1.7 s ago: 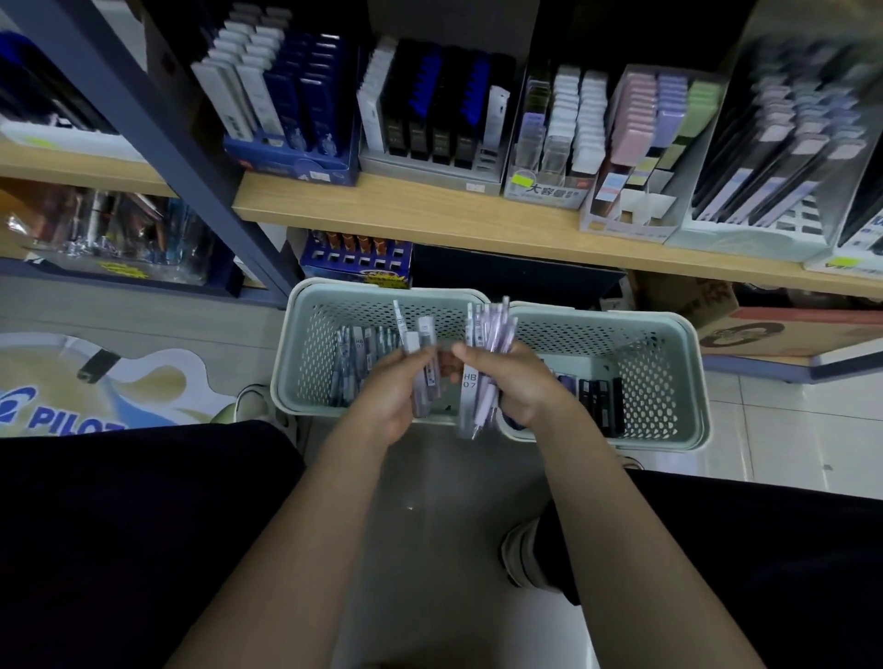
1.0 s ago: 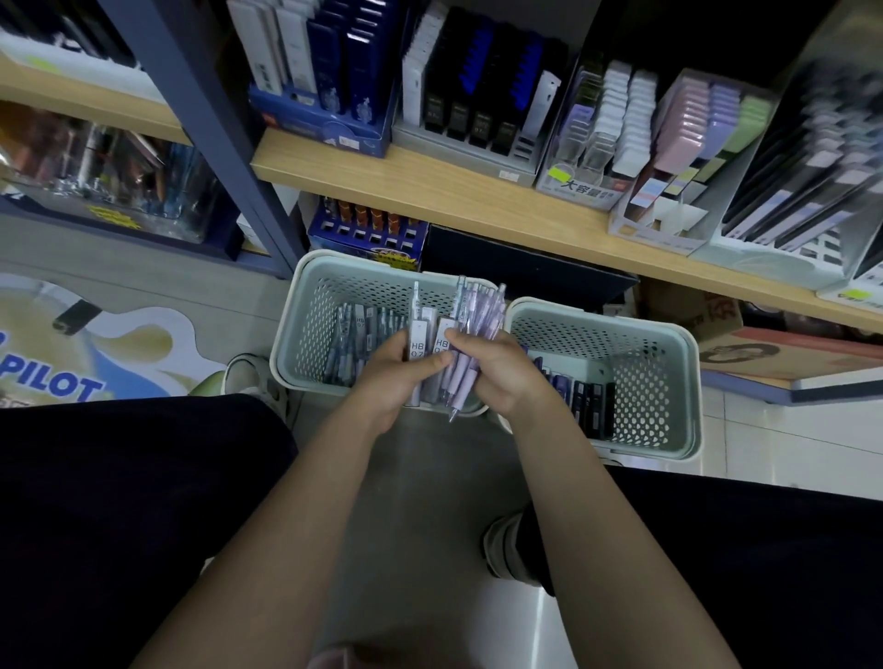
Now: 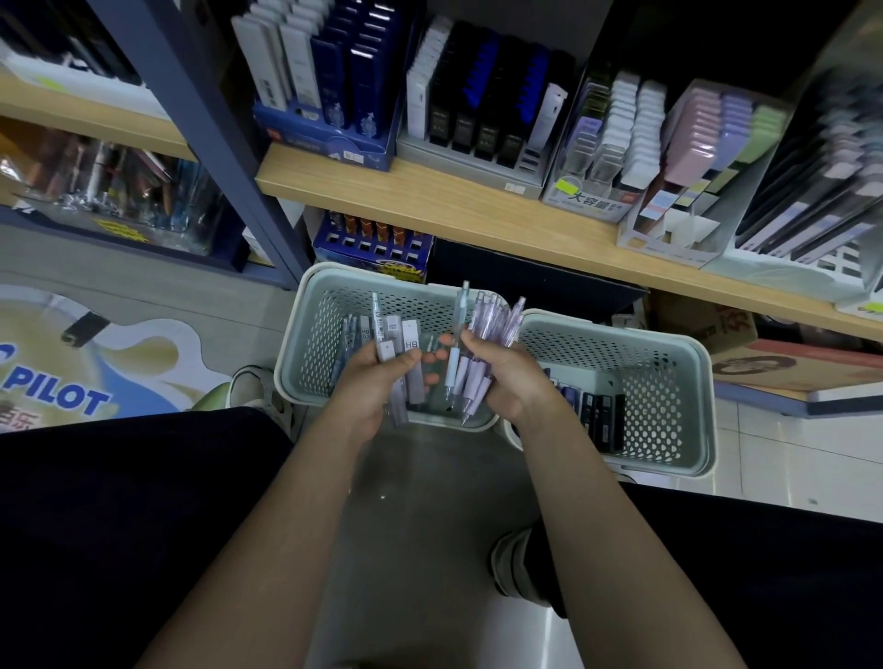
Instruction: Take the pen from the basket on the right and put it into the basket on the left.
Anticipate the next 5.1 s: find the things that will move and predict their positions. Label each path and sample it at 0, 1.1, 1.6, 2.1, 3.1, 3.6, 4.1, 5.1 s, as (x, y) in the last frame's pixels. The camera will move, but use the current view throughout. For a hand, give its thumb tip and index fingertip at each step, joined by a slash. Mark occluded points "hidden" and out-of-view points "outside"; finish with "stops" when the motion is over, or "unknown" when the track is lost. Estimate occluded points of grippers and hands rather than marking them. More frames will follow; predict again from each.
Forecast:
bunch of lilac pens: (486, 353) (441, 361) hidden hidden hidden hidden hidden hidden
clear HB lead cases: (403, 361) (372, 367) (403, 372) (452, 374) (585, 372) (523, 388) hidden hidden
pale blue pen: (381, 338) (349, 346) (382, 343) (431, 345) (517, 345) (486, 352) (482, 351) hidden
left hand: (419, 354)/(419, 346) (386, 365)/(387, 357) (420, 366)/(420, 358) (454, 358)/(461, 355) (533, 364)/(517, 370) (516, 381)/(492, 376) (485, 352)/(497, 349) (354, 375)/(302, 315)
right hand: (457, 333)/(444, 340) (422, 360)/(422, 367) (418, 332)/(403, 349) (451, 333)/(427, 343) (589, 352)/(578, 350) (517, 357)/(522, 363) (506, 345)/(499, 348) (357, 343)/(364, 341)

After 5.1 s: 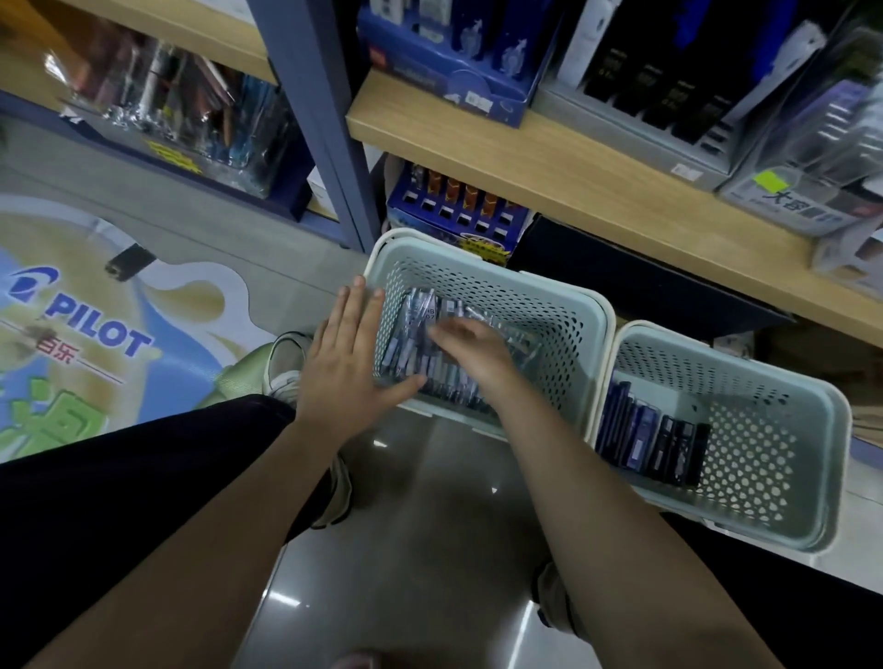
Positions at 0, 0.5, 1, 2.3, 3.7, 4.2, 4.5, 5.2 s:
small bunch of lilac pens: hidden hidden hidden (594, 353) (592, 389) (604, 396) (581, 368) (571, 363)
clear HB lead cases: hidden hidden hidden (618, 349) (615, 392) (648, 414) (701, 431) (620, 405)
left hand: (423, 370)/(371, 291) (427, 373)/(372, 293) (426, 377)/(369, 292) (603, 399)/(593, 399) (617, 417)/(613, 411) (620, 410)/(619, 421) (595, 387)/(578, 393) (600, 396)/(570, 390)
right hand: (426, 330)/(433, 327) (395, 310)/(436, 302) (402, 312)/(425, 312) (594, 337)/(580, 332) (629, 396)/(602, 385) (651, 393)/(627, 395) (695, 403)/(686, 401) (632, 374)/(606, 377)

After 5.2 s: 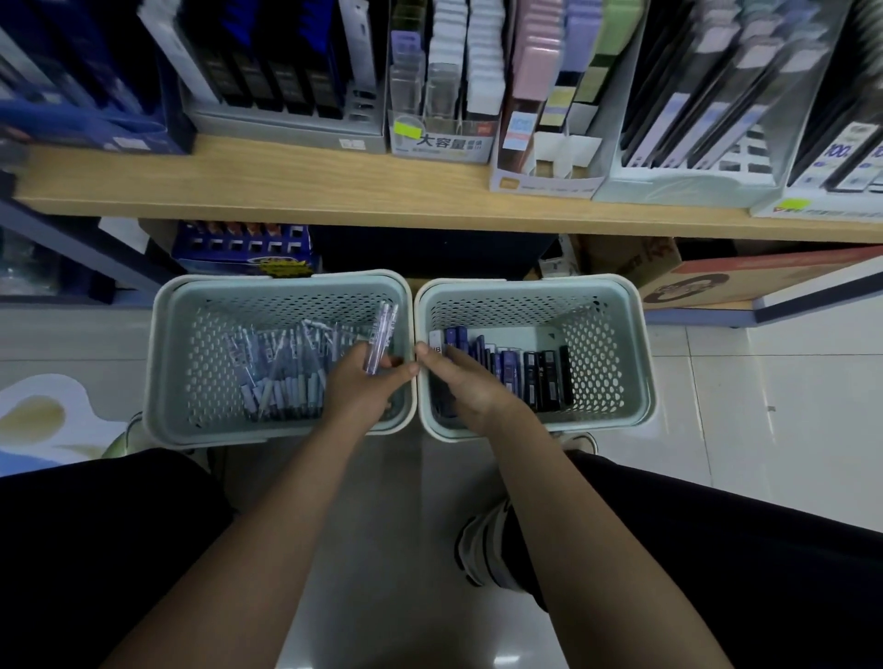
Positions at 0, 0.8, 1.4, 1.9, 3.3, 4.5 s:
small bunch of lilac pens: (379, 341) (337, 328) hidden hidden hidden hidden
left hand: (416, 361)/(389, 365) (336, 377)/(327, 343) (249, 383)/(186, 336) (244, 387)/(185, 336) (234, 384)/(183, 339) (233, 386)/(190, 340)
right hand: (416, 332)/(433, 340) (326, 312)/(316, 335) (349, 353)/(362, 344) (282, 358)/(348, 344) (287, 382)/(334, 320) (278, 355)/(318, 338)

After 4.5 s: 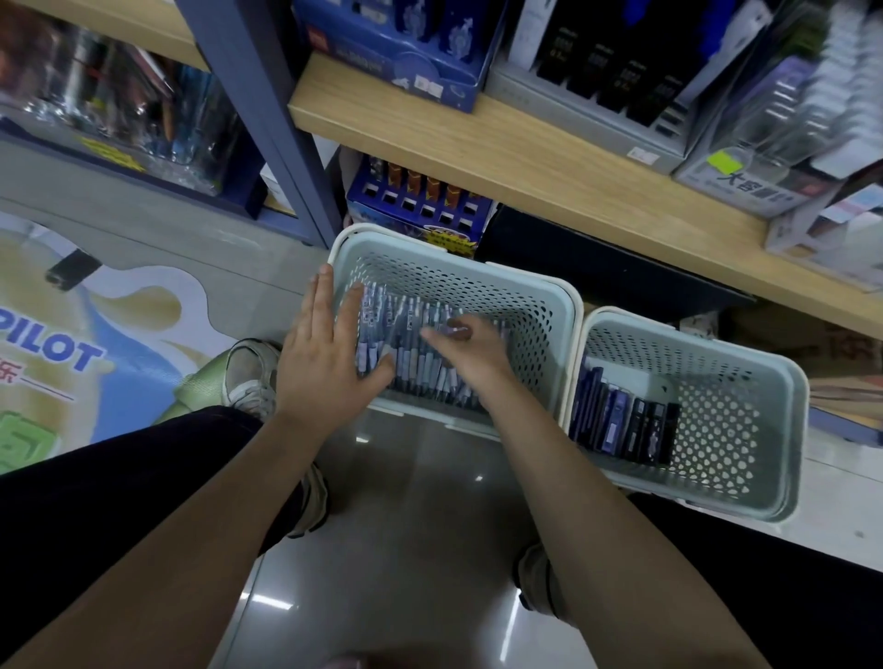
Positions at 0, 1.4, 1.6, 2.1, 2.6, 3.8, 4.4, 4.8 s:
bunch of pale blue pens: hidden hidden hidden hidden hidden (558, 364) (621, 414) (624, 395)
bunch of lilac and white pens: hidden hidden hidden hidden hidden (541, 356) (604, 395) (598, 376)
left hand: (386, 351)/(353, 290) (378, 345)/(353, 292) (378, 347)/(354, 294) (379, 345)/(355, 292) (380, 349)/(348, 287) (566, 409)/(520, 315) (657, 448)/(608, 372) (634, 427)/(629, 365)
right hand: (424, 330)/(454, 322) (398, 331)/(420, 338) (388, 325)/(425, 342) (383, 321)/(421, 333) (371, 332)/(384, 331) (530, 352)/(505, 347) (602, 382)/(581, 384) (617, 366)/(580, 365)

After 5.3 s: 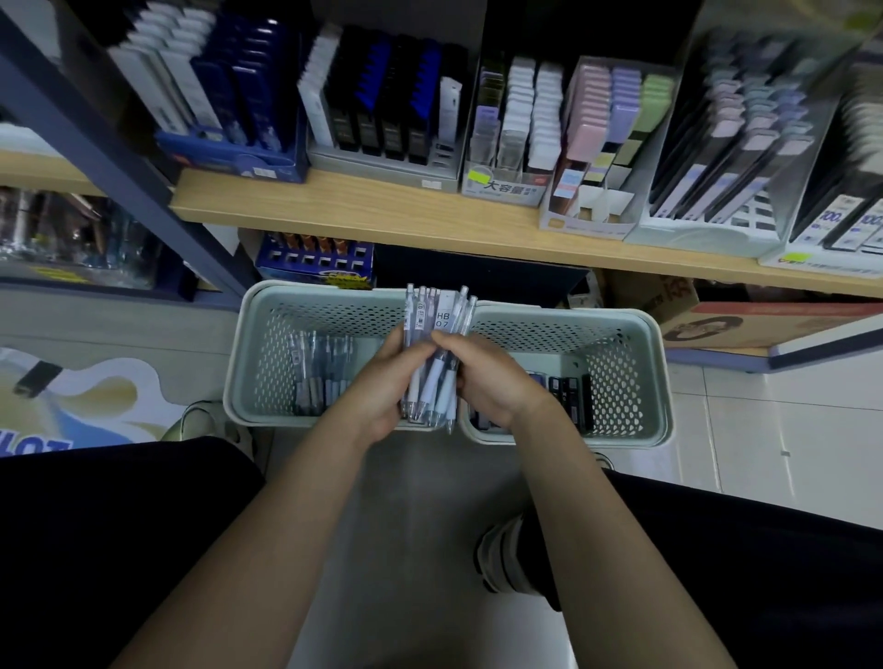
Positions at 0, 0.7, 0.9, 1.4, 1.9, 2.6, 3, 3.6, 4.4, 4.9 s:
bunch of pale blue pens: (446, 366) (421, 366) (421, 365) (407, 358) (396, 375) hidden hidden hidden hidden hidden
clear HB lead case: (441, 338) (389, 338) (382, 340) (357, 362) (360, 361) (507, 346) (489, 382) hidden hidden hidden
bunch of lilac and white pens: (418, 353) (368, 359) (362, 359) (340, 380) (341, 377) (423, 360) (424, 372) (451, 368) (401, 346) (383, 370)
left hand: (449, 331)/(436, 321) (409, 342)/(399, 329) (405, 335)/(392, 328) (369, 371)/(363, 358) (371, 375)/(367, 367) (450, 367)/(445, 358) (453, 379)/(438, 374) (477, 377)/(470, 367) (365, 369)/(363, 364) (346, 371)/(348, 367)
right hand: (426, 331)/(416, 341) (404, 348)/(396, 344) (401, 344)/(401, 342) (377, 332)/(390, 334) (384, 343)/(377, 363) (505, 337)/(490, 340) (461, 345)/(470, 351) (462, 346)/(459, 369) (399, 325)/(387, 326) (349, 332)/(397, 333)

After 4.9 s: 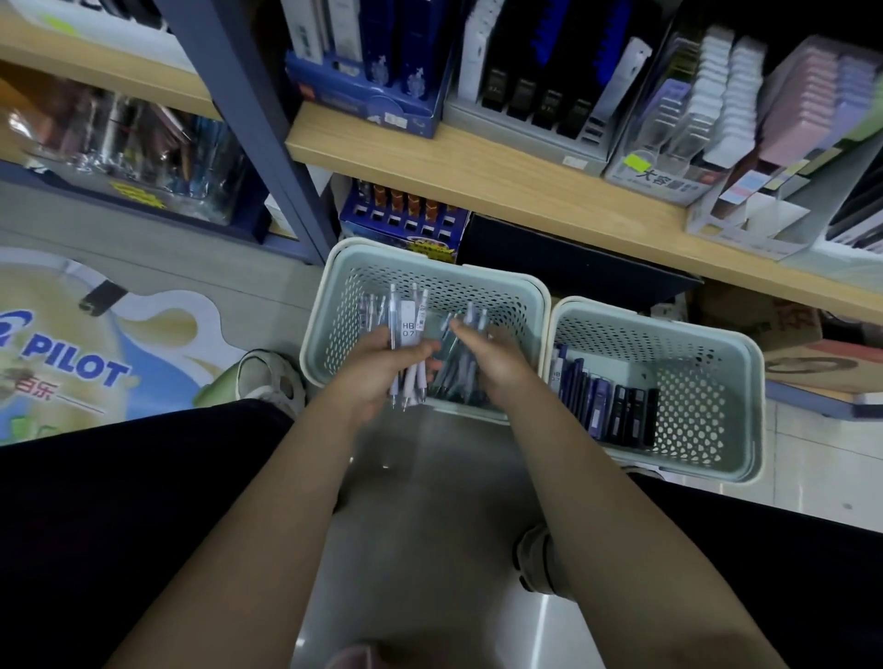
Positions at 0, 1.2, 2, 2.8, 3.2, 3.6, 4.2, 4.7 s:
pair of lilac pens: (417, 352) (531, 345) hidden hidden hidden hidden hidden hidden
pair of clear HB lead cases: (408, 338) (447, 344) (476, 347) (597, 372) (600, 379) (564, 384) hidden hidden
pale lavender pen: (393, 345) (425, 345) (448, 351) (562, 367) (529, 338) (522, 350) (492, 341) (463, 344)
left hand: (430, 350)/(429, 345) (456, 353)/(452, 345) (483, 358)/(486, 351) (588, 357)/(594, 364) (562, 363)/(540, 353) (542, 381)/(527, 370) (486, 342)/(474, 322) (381, 360)/(335, 304)
right hand: (441, 310)/(476, 315) (526, 315)/(518, 315) (492, 317)/(468, 331) (599, 356)/(581, 350) (617, 344)/(598, 344) (559, 343)/(556, 346) (491, 312)/(479, 332) (467, 344)/(462, 353)

